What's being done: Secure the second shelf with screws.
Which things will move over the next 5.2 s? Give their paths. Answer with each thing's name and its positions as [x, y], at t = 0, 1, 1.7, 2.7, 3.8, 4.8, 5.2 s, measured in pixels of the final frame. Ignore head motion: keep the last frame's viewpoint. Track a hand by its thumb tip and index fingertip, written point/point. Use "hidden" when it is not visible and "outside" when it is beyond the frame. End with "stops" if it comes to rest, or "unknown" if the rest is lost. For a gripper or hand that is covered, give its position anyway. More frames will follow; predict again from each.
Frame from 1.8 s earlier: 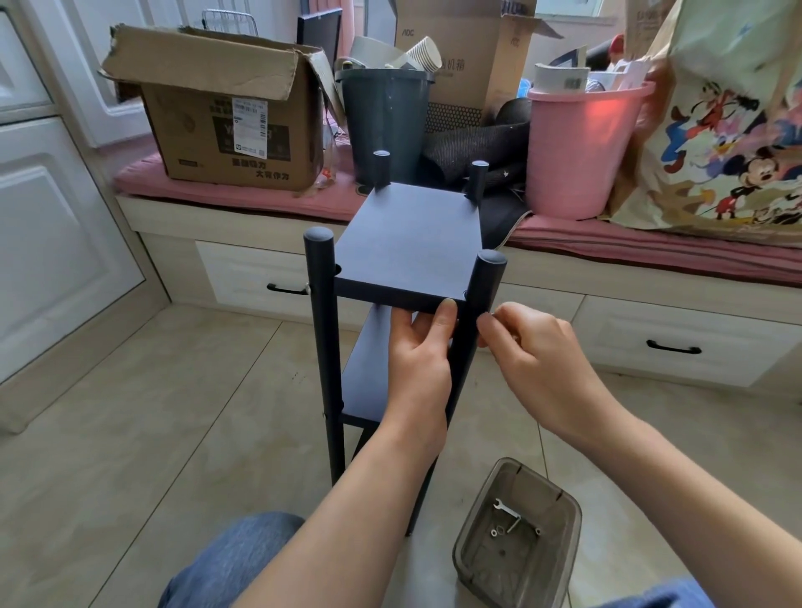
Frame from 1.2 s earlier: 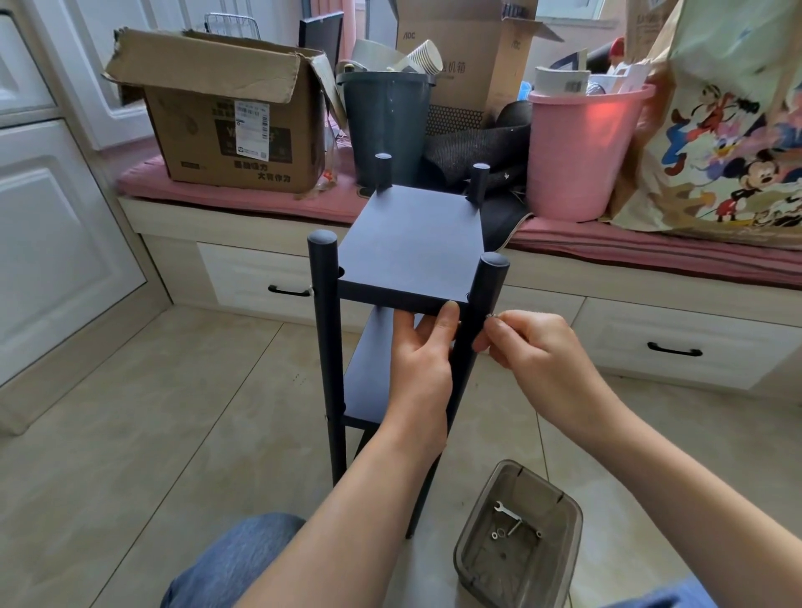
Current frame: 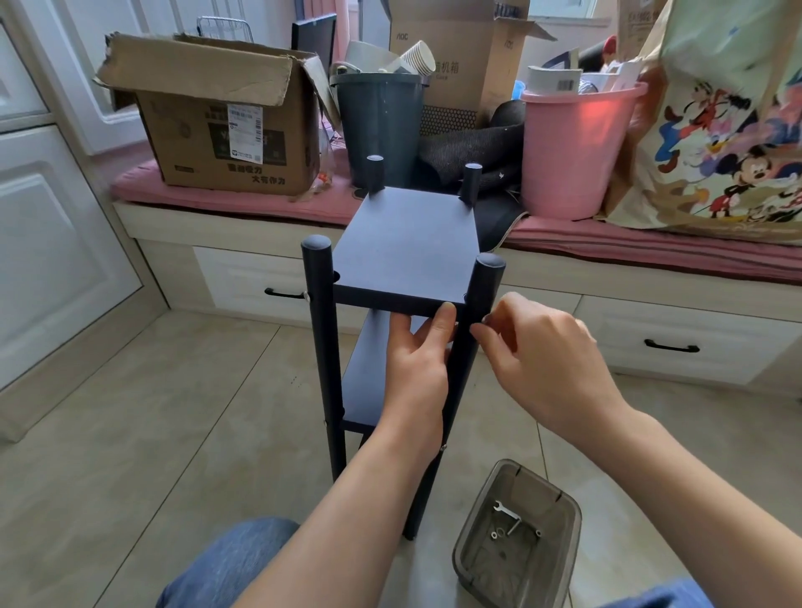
black three-tier shelf rack: [391, 345] [390, 347] [372, 339] [388, 350] [405, 353] [475, 348] [493, 347]
small silver screw: [482, 321] hidden hidden [360, 339] hidden hidden hidden
left hand: [454, 309]/[451, 288] [446, 305]/[445, 283] [433, 330]/[355, 301] [356, 341]/[354, 296] [305, 308]/[308, 273] [437, 331]/[438, 293] [464, 332]/[459, 294]
right hand: [476, 318]/[496, 341] [477, 310]/[484, 336] [409, 313]/[446, 226] [372, 337]/[399, 272] [434, 319]/[434, 283] [502, 505]/[504, 507] [498, 523]/[496, 526]

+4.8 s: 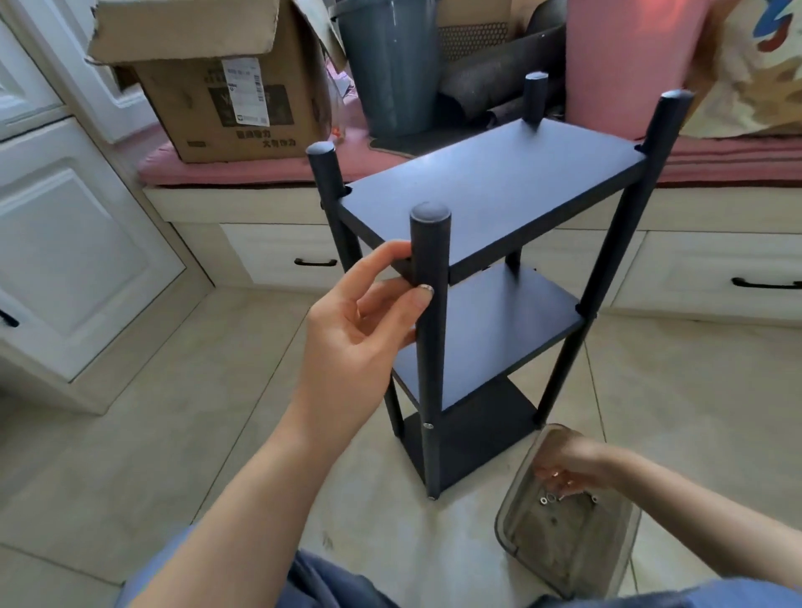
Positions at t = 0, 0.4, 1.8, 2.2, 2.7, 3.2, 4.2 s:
black three-tier shelf rack: [476, 313] [502, 310] [493, 315] [460, 311] [422, 317] [422, 317] [415, 284]
small silver nut: [544, 500] [544, 500] hidden [467, 297] hidden hidden hidden
left hand: [426, 295]/[424, 246] [462, 293]/[454, 245] [450, 297]/[449, 251] [397, 285]/[389, 233] [334, 294]/[335, 239] [327, 285]/[323, 229] [303, 217]/[303, 182]
right hand: [546, 475]/[548, 477] [545, 489]/[543, 492] [529, 448]/[525, 445] [472, 301]/[446, 298] [379, 284]/[368, 274] [358, 263]/[343, 243] [325, 205]/[307, 217]

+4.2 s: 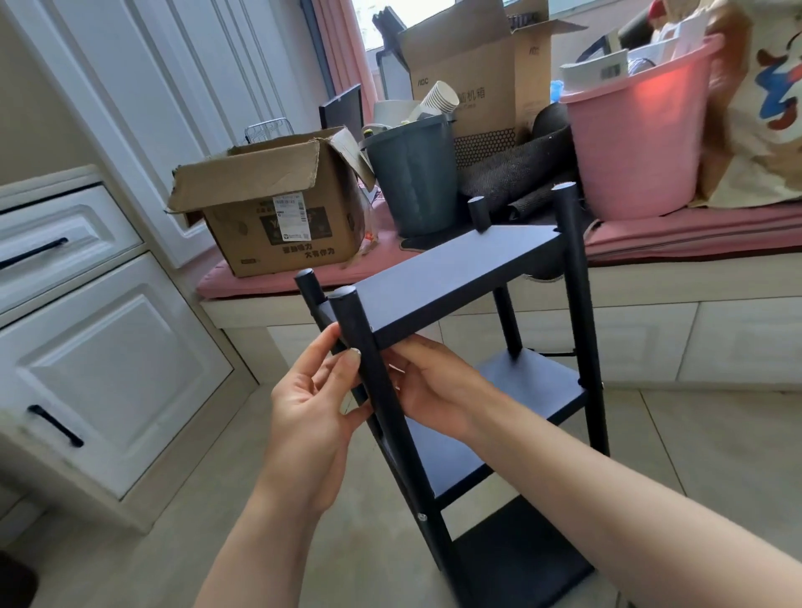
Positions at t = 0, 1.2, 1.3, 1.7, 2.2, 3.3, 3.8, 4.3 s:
black three-tier shelf rack: [470, 407] [461, 390] stops
left hand: [355, 353]/[354, 319] [344, 327]/[346, 300] stops
right hand: [374, 334]/[355, 342] [349, 313]/[333, 325] [351, 313]/[334, 323] [347, 315]/[331, 328] [348, 312]/[331, 327] [352, 314]/[335, 324] stops

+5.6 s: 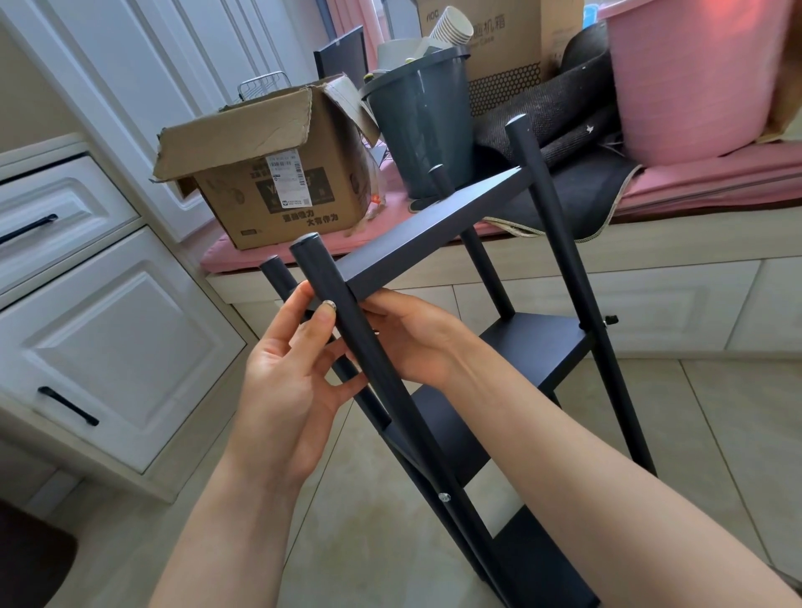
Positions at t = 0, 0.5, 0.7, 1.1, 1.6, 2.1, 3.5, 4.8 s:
black three-tier shelf rack: [479, 380] [477, 402] [474, 409] [471, 448] [461, 529] [452, 533] [424, 524] [374, 497]
small silver screw: hidden hidden hidden [322, 361] [219, 460] hidden hidden hidden
left hand: [333, 307]/[339, 270] [338, 309]/[340, 275] [346, 319]/[346, 281] [325, 360]/[321, 309] [233, 433]/[259, 375] [280, 438]/[244, 380] [554, 434]/[499, 355] [477, 400]/[404, 348]
right hand: [349, 291]/[330, 299] [398, 287]/[370, 270] [430, 215]/[408, 236] [448, 248]/[435, 260] [420, 323]/[412, 317] [442, 369]/[440, 376] [624, 357]/[626, 274] [476, 372]/[470, 318]

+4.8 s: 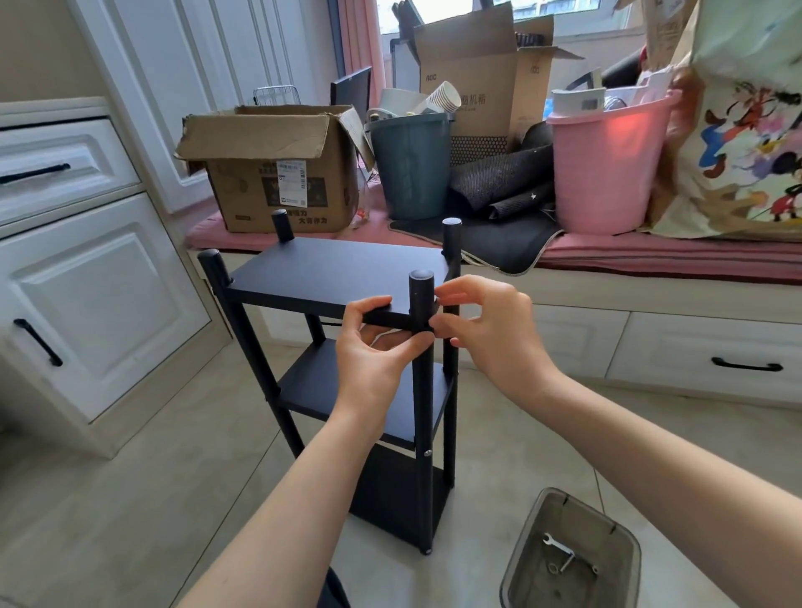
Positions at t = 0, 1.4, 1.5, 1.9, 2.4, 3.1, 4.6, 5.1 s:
black three-tier shelf rack: [363, 382] [382, 386] [385, 389] [402, 379] [411, 372] [399, 382] [374, 388] [367, 390]
small silver screw: [566, 563] [566, 563] [566, 563] [566, 563] hidden hidden [491, 331] [486, 334]
left hand: [431, 333]/[395, 299] [467, 325]/[424, 305] [479, 326]/[436, 308] [490, 330]/[448, 312] [494, 334]/[450, 313] [494, 333]/[450, 313] [486, 336]/[450, 314] [459, 331]/[445, 311]
right hand: [433, 318]/[434, 289] [517, 408]/[517, 407] [531, 452]/[532, 450] [570, 552]/[567, 555] [567, 551]/[561, 551] [553, 531]/[551, 526] [484, 337]/[503, 345] [488, 353]/[495, 345]

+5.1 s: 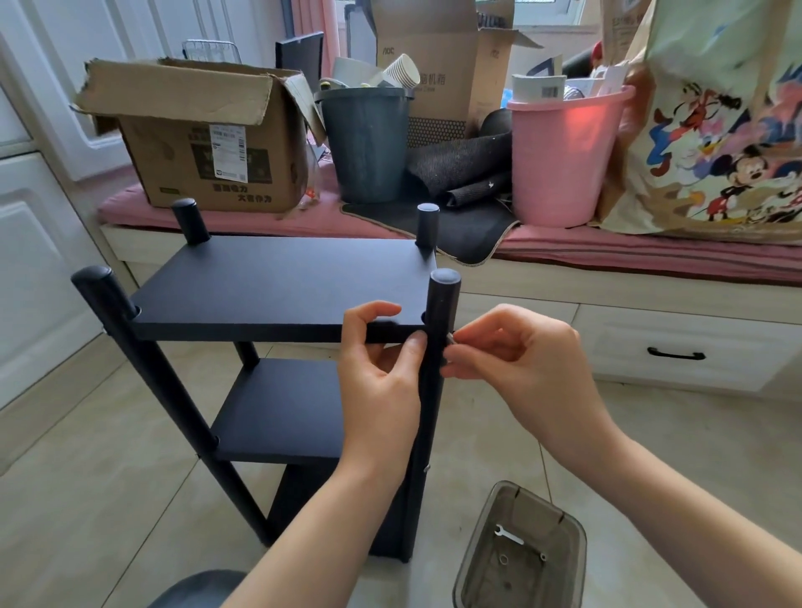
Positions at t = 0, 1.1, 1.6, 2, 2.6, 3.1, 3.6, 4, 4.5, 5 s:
right hand: [449, 356]/[458, 346] [452, 352]/[460, 346] [451, 348]/[457, 342] [450, 347]/[458, 346] [449, 347]/[459, 347] [448, 345]/[461, 343] [445, 339]/[463, 347] [446, 339]/[452, 347] [456, 319]/[457, 367] [452, 329]/[452, 371]

